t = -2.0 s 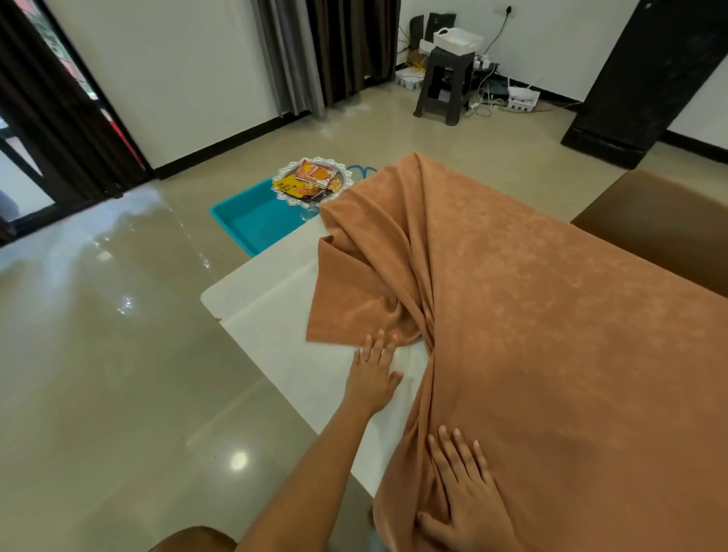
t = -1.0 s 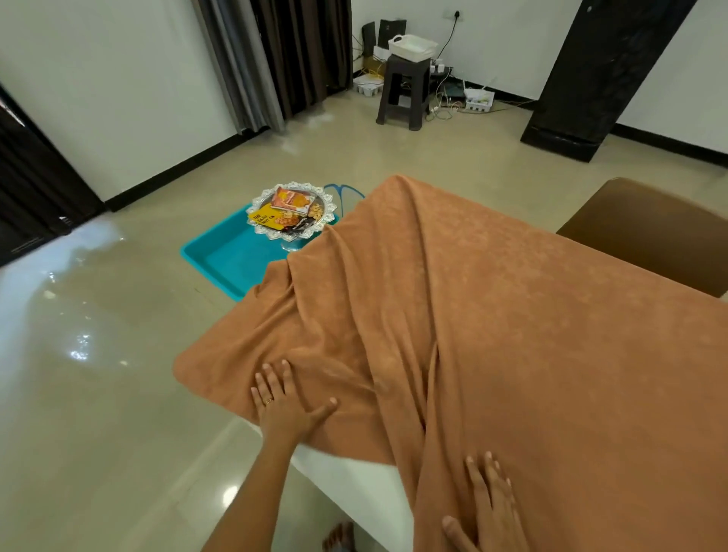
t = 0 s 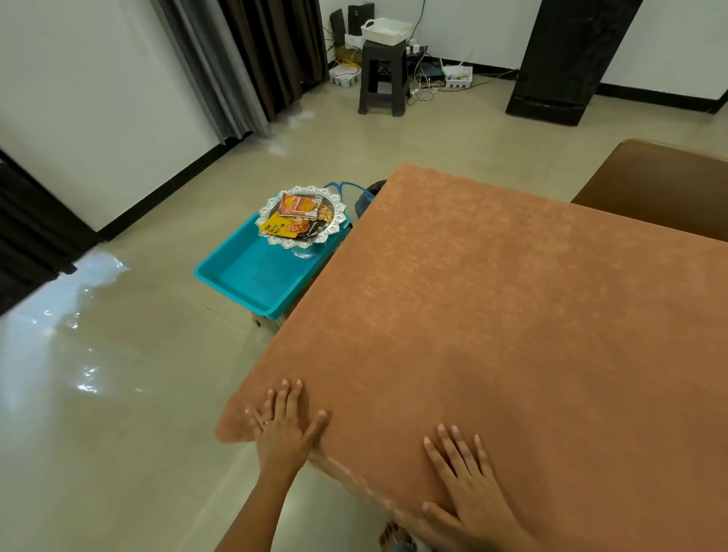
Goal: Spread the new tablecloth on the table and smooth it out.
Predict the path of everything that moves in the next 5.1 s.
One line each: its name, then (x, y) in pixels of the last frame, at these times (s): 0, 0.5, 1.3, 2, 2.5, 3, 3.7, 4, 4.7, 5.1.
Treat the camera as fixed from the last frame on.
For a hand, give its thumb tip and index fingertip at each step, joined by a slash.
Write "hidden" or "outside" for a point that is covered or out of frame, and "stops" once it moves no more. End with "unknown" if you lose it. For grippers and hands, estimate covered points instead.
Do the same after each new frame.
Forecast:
orange-brown tablecloth: (500, 353) (443, 333) (449, 335) (477, 351) (597, 410) (693, 475) (713, 461) (719, 443) outside outside
left hand: (323, 409)/(294, 385) (307, 353)/(274, 333) (315, 361)/(288, 343) (338, 373)/(313, 351) (463, 460)/(442, 415) outside/(646, 515) outside outside outside outside
right hand: (424, 507)/(432, 451) (416, 429)/(437, 393) (391, 433)/(402, 387) (408, 450)/(411, 405) (598, 522)/(605, 480) outside outside outside outside outside

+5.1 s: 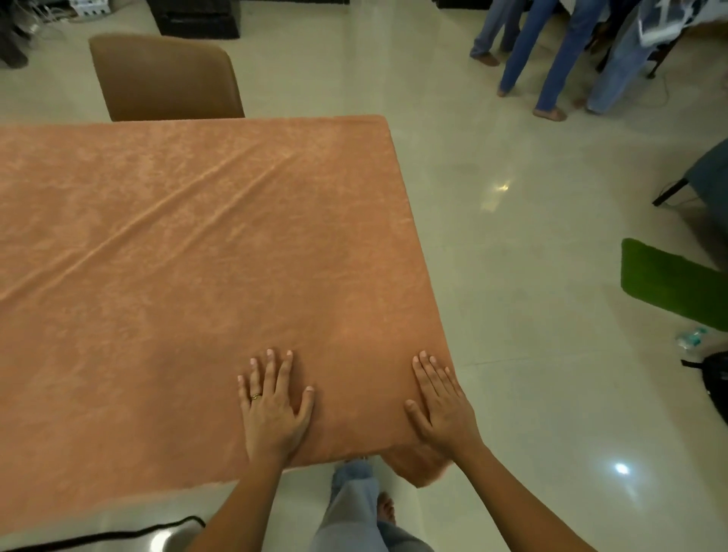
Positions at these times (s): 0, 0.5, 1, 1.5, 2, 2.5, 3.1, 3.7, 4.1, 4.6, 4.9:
orange-brown tablecloth: (216, 302) (203, 299) (217, 286) (232, 274) (232, 253) (251, 227) (265, 220) (273, 224) (266, 234) (269, 188) (273, 164)
left hand: (309, 389)/(287, 357) (306, 387)/(282, 354) (372, 376)/(345, 368) (390, 367)/(357, 369) (397, 350)/(363, 355) (401, 342)/(361, 353) (385, 246)/(358, 256) (366, 199)/(347, 219) (363, 194)/(338, 200) (357, 140)/(336, 148) (360, 141)/(339, 153)
right hand: (409, 397)/(420, 360) (396, 432)/(384, 378) (429, 377)/(401, 360) (409, 320)/(380, 308) (406, 308)/(377, 297) (390, 224)/(364, 216) (384, 223)/(354, 220) (375, 194)/(350, 195) (358, 149)/(335, 142) (363, 146)/(339, 148) (357, 123)/(331, 119)

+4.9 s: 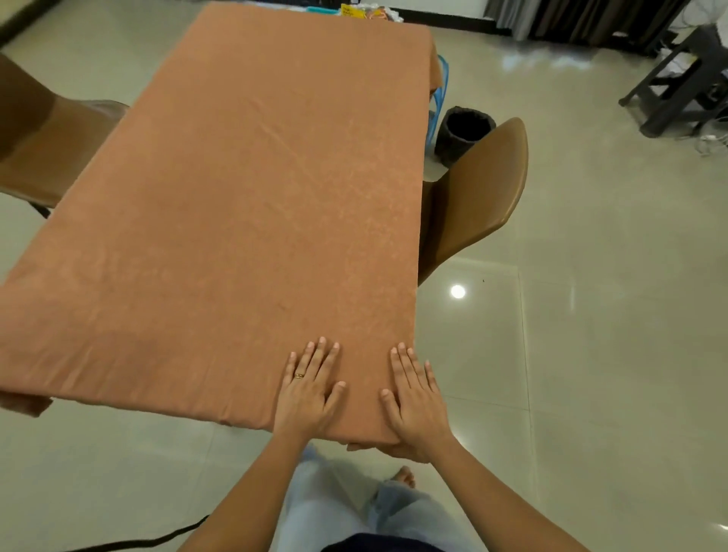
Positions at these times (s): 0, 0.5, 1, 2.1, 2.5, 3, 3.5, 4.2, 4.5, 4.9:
orange-brown tablecloth: (256, 233) (254, 218) (268, 202) (303, 183) (305, 165) (320, 154) (322, 146) (322, 116) (335, 105) (342, 96)
left hand: (341, 380)/(332, 344) (387, 350)/(366, 333) (384, 347)/(366, 336) (378, 292)/(360, 304) (379, 236)/(352, 234) (383, 182)/(358, 193) (393, 172)/(366, 170) (389, 121)/(368, 116) (382, 117)/(365, 125) (394, 72)/(375, 75)
right hand: (385, 387)/(398, 350) (377, 317)/(376, 285) (385, 334)/(381, 314) (382, 241)/(360, 222) (388, 193)/(369, 178) (390, 159)/(370, 146) (401, 113)/(386, 104) (389, 107)/(368, 103) (400, 57)/(383, 57) (393, 75)/(375, 66)

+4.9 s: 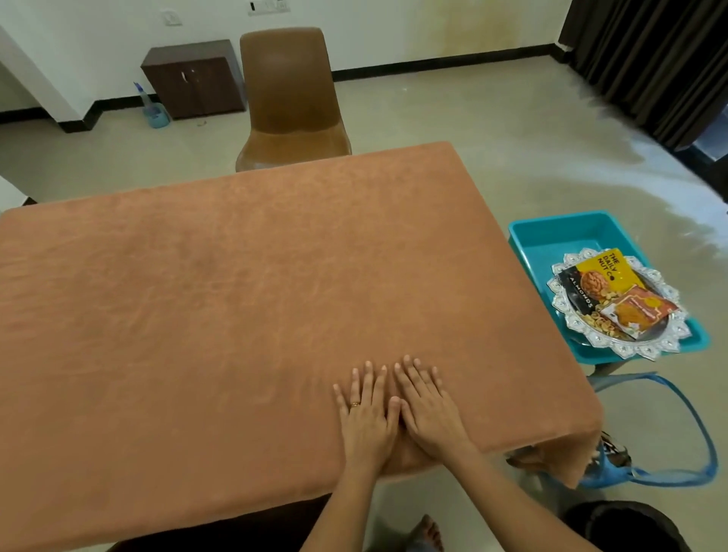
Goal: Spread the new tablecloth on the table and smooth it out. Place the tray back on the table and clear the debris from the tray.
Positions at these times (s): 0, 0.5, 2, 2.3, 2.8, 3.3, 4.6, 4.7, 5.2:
orange-brown tablecloth: (279, 341) (296, 319) (401, 285) (300, 339) stops
ornate silver tray: (619, 304) (619, 304) (619, 304) (619, 304) (616, 306) (630, 280) (232, 234) (191, 248) (164, 266)
left hand: (394, 398)/(381, 368) (399, 411)/(386, 378) (556, 322)/(538, 309) (569, 314)/(558, 294) (591, 318)/(558, 294) (595, 288)/(577, 280) (171, 291)/(141, 280) (138, 303)/(109, 293) (110, 323)/(80, 317)
right hand: (403, 397)/(404, 361) (524, 367)/(533, 340) (569, 325)/(570, 298) (642, 324)/(670, 322) (648, 344)/(663, 348) (673, 312)/(677, 304) (286, 238)/(289, 228) (257, 245)/(260, 234) (221, 263)/(236, 244)

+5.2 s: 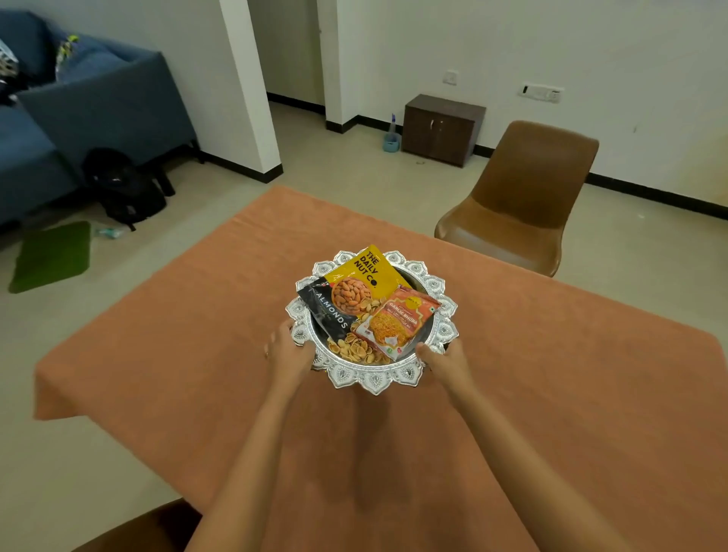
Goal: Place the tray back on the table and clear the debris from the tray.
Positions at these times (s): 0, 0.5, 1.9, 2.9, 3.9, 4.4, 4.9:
yellow and black almond packet: (351, 295) (352, 294) (540, 359) (546, 404) stops
small orange snack packet: (397, 321) (392, 319) (617, 417) (613, 453) stops
pile of nut shell debris: (355, 349) (355, 349) (355, 349) (355, 349) (338, 330) (341, 333) (347, 304)
left hand: (308, 343)/(292, 321) (335, 305)/(303, 288) (519, 383)/(489, 370) (497, 354)/(485, 332) (316, 329)/(319, 305) (317, 308)/(324, 294) (336, 291)/(361, 290)
right hand: (417, 347)/(438, 335) (386, 326)/(435, 302) (609, 429)/(631, 397) (505, 347)/(503, 325) (330, 344)/(330, 306) (341, 316)/(345, 316) (350, 282)/(344, 296)

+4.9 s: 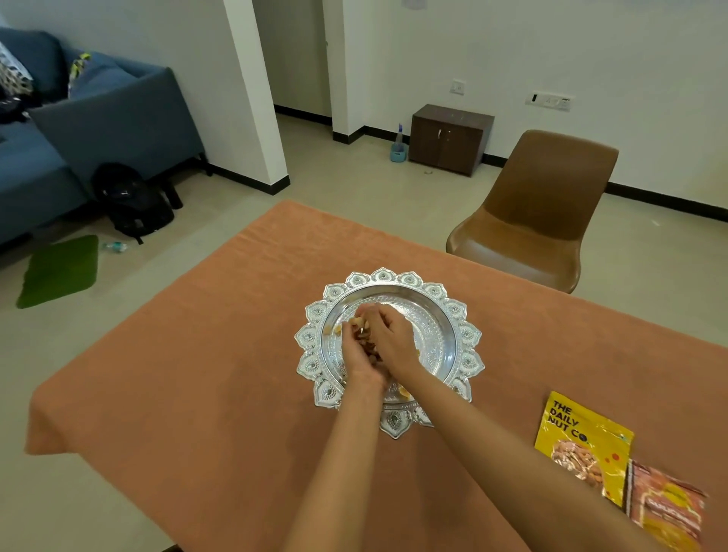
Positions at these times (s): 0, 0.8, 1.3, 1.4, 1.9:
pile of nut shell debris: (365, 337) (343, 334) (334, 341) (336, 343) (344, 341)
left hand: (350, 318)/(378, 317) (337, 312)/(349, 306) (327, 321)/(337, 313) (328, 322)/(339, 314) (339, 319)/(353, 311)
right hand: (366, 309)/(359, 324) (395, 331)/(410, 313) (354, 365)/(355, 342) (358, 357)/(356, 344) (392, 311)/(394, 321)

